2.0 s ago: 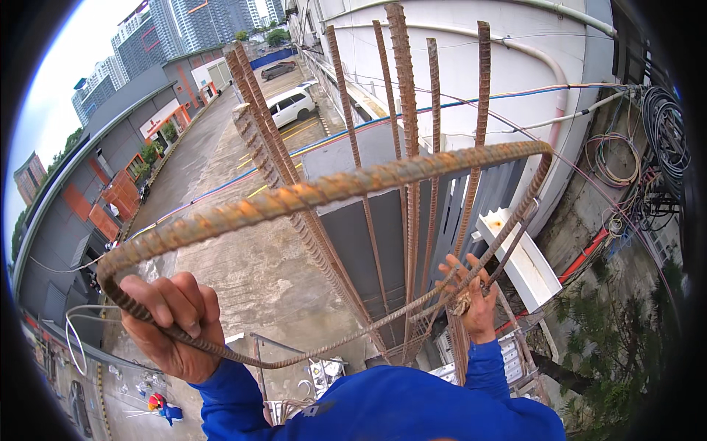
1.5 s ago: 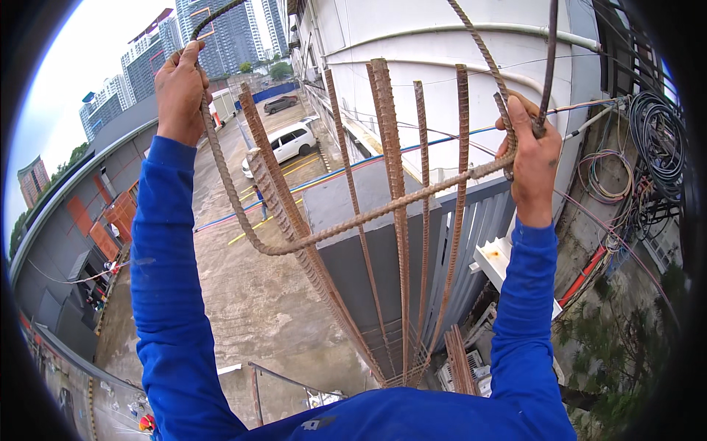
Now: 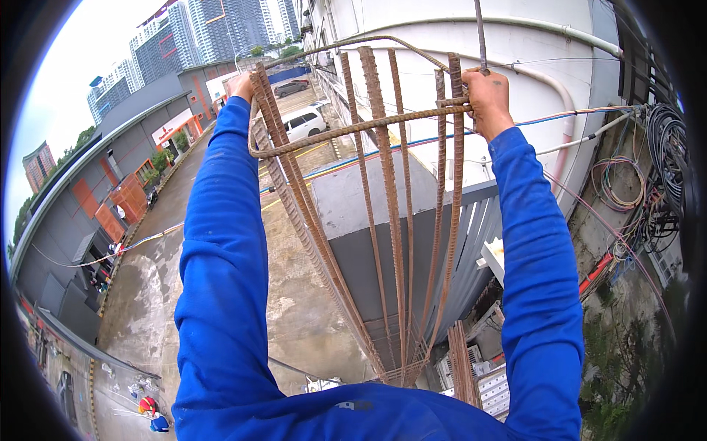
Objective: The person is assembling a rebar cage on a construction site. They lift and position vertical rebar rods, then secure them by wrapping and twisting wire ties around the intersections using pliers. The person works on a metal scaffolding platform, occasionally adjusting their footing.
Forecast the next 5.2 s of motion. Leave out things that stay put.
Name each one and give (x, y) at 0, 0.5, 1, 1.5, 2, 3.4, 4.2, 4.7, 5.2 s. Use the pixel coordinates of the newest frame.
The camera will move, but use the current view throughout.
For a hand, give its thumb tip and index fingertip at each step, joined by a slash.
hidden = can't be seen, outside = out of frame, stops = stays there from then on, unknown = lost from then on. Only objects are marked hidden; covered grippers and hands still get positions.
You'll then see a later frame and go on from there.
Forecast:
rectangular rebar stirrup: (359, 90) (395, 100) (397, 168) (390, 220) (390, 254) (391, 280) (410, 279) (403, 280) (404, 280)
steel rebar tying hook: (482, 39) (508, 55) (506, 118) (486, 167) (479, 203) (388, 296) (406, 319) (421, 349) (526, 318)
bent silver tie wire: (240, 60) (265, 70) (275, 114) hidden hidden (346, 282) (343, 281) (342, 282) (328, 286)
left hand: (258, 77)/(252, 81) (285, 98)/(281, 97) (300, 139)/(296, 138) (302, 185)/(310, 188) (309, 226)/(317, 229) (349, 299)/(355, 300) (346, 299)/(355, 304) (347, 298)/(353, 303) (336, 298)/(346, 303)
right hand: (467, 72)/(463, 74) (498, 80)/(498, 88) (498, 150)/(496, 159) (483, 200)/(481, 206) (469, 242)/(469, 249) (400, 322)/(401, 304) (410, 357)/(418, 343) (420, 376)/(420, 381) (474, 317)/(476, 315)

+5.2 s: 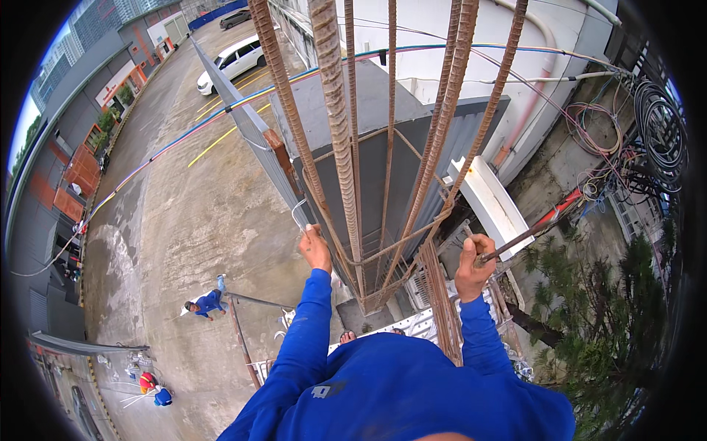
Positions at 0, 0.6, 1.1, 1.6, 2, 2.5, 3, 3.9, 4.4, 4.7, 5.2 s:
rectangular rebar stirrup: (379, 196) (373, 199) (371, 206) (373, 210) (384, 218) (372, 224) (366, 228) (376, 231) (379, 227) (376, 228) (374, 235)
steel rebar tying hook: (519, 238) (436, 169) (427, 159) (423, 175) (434, 190) (422, 185) (436, 319) (347, 188) (354, 189) (372, 164) (370, 234)
bent silver tie wire: (297, 211) (302, 212) (306, 214) (309, 223) (312, 227) (316, 231) (312, 233) (330, 206) (315, 218) (314, 217) (318, 222)
left hand: (308, 223)/(319, 227) (317, 218)/(320, 224) (315, 220)/(321, 228) (320, 230)/(325, 238) (342, 232)/(341, 237) (321, 235)/(330, 243) (321, 238)/(327, 244) (331, 240)/(334, 235) stops
right hand: (466, 235)/(466, 233) (427, 175)/(432, 181) (425, 186)/(430, 192) (422, 190)/(428, 196) (437, 196)/(443, 195) (421, 200)/(427, 207) (433, 337)/(437, 337) (349, 205)/(351, 204) (353, 207)/(357, 205) (362, 192)/(363, 192) (368, 256)/(363, 257)

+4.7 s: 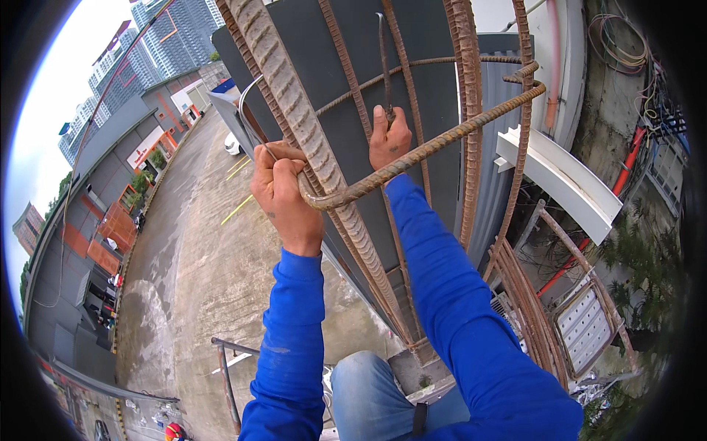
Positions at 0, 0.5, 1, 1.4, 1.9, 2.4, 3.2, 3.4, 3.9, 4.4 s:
rectangular rebar stirrup: (409, 123) (406, 129) (421, 147) (421, 156) (409, 159) (406, 181) (410, 191) (416, 187) (414, 187) (417, 200)
steel rebar tying hook: (384, 66) (413, 212) (516, 209) (511, 221) (412, 214) (381, 121) (400, 155) (413, 226) (458, 270) (441, 287)
bent silver tie wire: (245, 97) (247, 96) (288, 111) (279, 132) (281, 145) (268, 158) (277, 167) (284, 166) (313, 174) (327, 212)
left hand: (291, 161)/(304, 165) (289, 161)/(306, 161) (313, 171)/(320, 172) (315, 189)/(325, 186) (320, 201)/(330, 190) (309, 211)/(322, 213) (317, 221)/(331, 224) (315, 217)/(327, 208) (330, 223)/(340, 225) (346, 242)/(353, 242)
right hand: (380, 118)/(384, 128) (415, 252)/(407, 262) (523, 246)/(512, 258) (521, 255)/(506, 264) (425, 245)/(419, 257) (383, 151)/(383, 167) (404, 190)/(401, 205) (423, 268)/(418, 282) (461, 317)/(453, 325) (453, 326)/(444, 331)

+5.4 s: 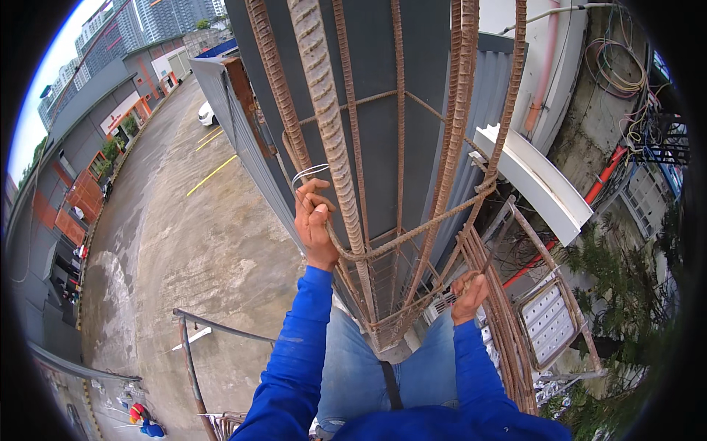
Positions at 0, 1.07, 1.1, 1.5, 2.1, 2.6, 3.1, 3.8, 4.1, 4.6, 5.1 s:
rectangular rebar stirrup: (394, 173) (397, 183) (400, 182) (401, 188) (391, 187) (392, 192) (401, 193) (392, 192) (397, 190) (397, 196) (401, 192)
steel rebar tying hook: (492, 245) (356, 160) (356, 160) (403, 196) (515, 299) (463, 299) (437, 257) (440, 301) (381, 207) (349, 169) (496, 279)
bent silver tie wire: (306, 172) (326, 174) (332, 178) (320, 181) (315, 179) (318, 194) (319, 201) (333, 197) (327, 197) (314, 204) (305, 207)
left hand: (321, 206)/(330, 203) (338, 217)/(343, 202) (338, 218)/(343, 203) (329, 222)/(338, 226) (325, 217)/(332, 223) (327, 228)/(334, 227) (327, 230)/(335, 229) (335, 227)/(342, 228) (332, 229)/(336, 212) (323, 225)/(330, 229) (324, 231)/(333, 217)
right hand: (480, 277)/(463, 285) (360, 176)/(363, 191) (361, 179)/(363, 193) (359, 190)/(359, 203) (460, 329)/(442, 321) (427, 309)/(416, 311) (443, 304)/(425, 308) (437, 330)/(435, 341) (392, 240)/(387, 255) (358, 203)/(356, 219) (501, 300)/(477, 315)

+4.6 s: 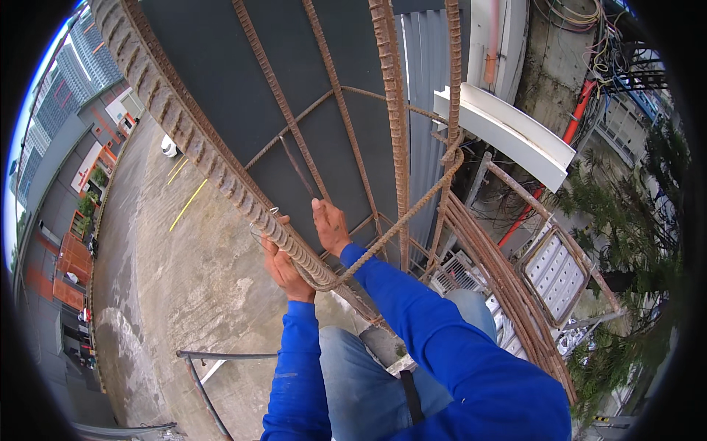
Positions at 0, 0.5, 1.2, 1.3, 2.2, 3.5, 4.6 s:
steel rebar tying hook: (298, 169) (486, 249) (498, 169) (466, 200) (493, 344) hidden hidden
bent silver tie wire: (263, 218) (257, 222) (264, 217) (266, 213) (254, 204) (267, 195) (395, 53)
left hand: (278, 238)/(288, 240) (283, 243)/(290, 226) (274, 239)/(283, 244) (273, 234)/(283, 240) (273, 234)/(284, 232) (284, 217)/(292, 228) (153, 80)/(183, 74)
right hand: (316, 202)/(320, 219) (498, 272)/(475, 293) (499, 203)/(484, 225) (487, 217)/(478, 234) (491, 365)/(498, 365) (432, 1)/(432, 9) (411, 12)/(379, 57)

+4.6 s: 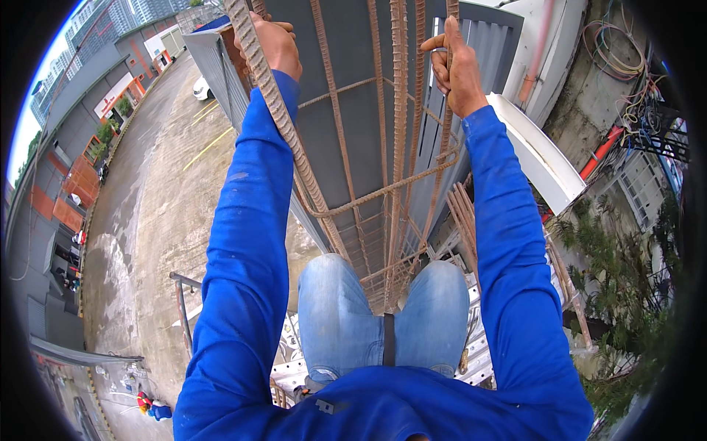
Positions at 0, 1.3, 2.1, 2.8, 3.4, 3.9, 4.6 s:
steel rebar tying hook: hidden (465, 338) (465, 197) (391, 232) (349, 133) (333, 114) (396, 137)
left hand: (244, 17)/(269, 20) (240, 10)/(261, 13) (250, 4)/(277, 15) outside/(282, 13) (242, 11)/(260, 20) (236, 12)/(264, 21) (223, 9)/(251, 18)
right hand: (455, 24)/(426, 50) (452, 361)/(463, 359) (400, 227)/(403, 236) (378, 259)/(383, 267) (346, 160)/(350, 170) (334, 139)/(336, 145) (383, 153)/(382, 161)

